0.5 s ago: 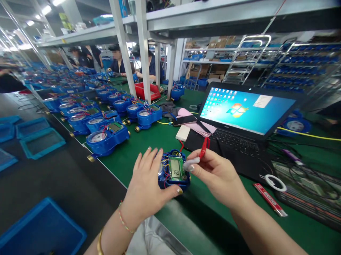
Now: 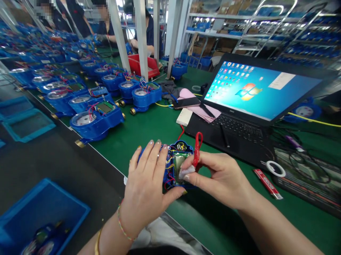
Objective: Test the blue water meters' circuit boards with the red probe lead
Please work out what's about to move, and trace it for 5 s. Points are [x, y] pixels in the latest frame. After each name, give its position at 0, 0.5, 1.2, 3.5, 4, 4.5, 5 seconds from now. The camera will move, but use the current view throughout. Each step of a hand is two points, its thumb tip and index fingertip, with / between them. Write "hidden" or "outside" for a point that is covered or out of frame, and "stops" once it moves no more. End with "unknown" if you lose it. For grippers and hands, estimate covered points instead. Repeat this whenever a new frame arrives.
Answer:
blue water meter with exposed circuit board: [166, 167] [167, 166] [168, 164] hidden hidden hidden [166, 157]
red probe lead with grey plug: [197, 152] [192, 156] [192, 155] hidden hidden [169, 146] [181, 142]
left hand: [184, 188]/[168, 149] [184, 184]/[168, 148] [183, 181]/[168, 147] unknown

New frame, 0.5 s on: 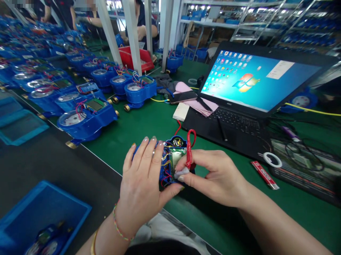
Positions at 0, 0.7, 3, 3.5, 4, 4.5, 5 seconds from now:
blue water meter with exposed circuit board: [164, 164] [164, 162] hidden hidden hidden [163, 155] [163, 159]
red probe lead with grey plug: [189, 152] [188, 150] hidden hidden [171, 144] [182, 140] [187, 145]

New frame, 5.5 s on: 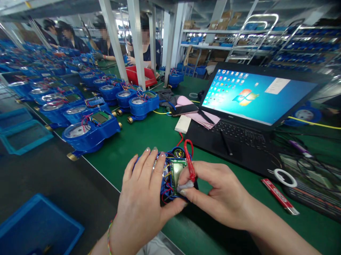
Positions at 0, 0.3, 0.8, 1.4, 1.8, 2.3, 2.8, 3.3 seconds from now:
red probe lead with grey plug: [190, 164] [190, 163] [189, 164] [185, 167] [182, 167] stops

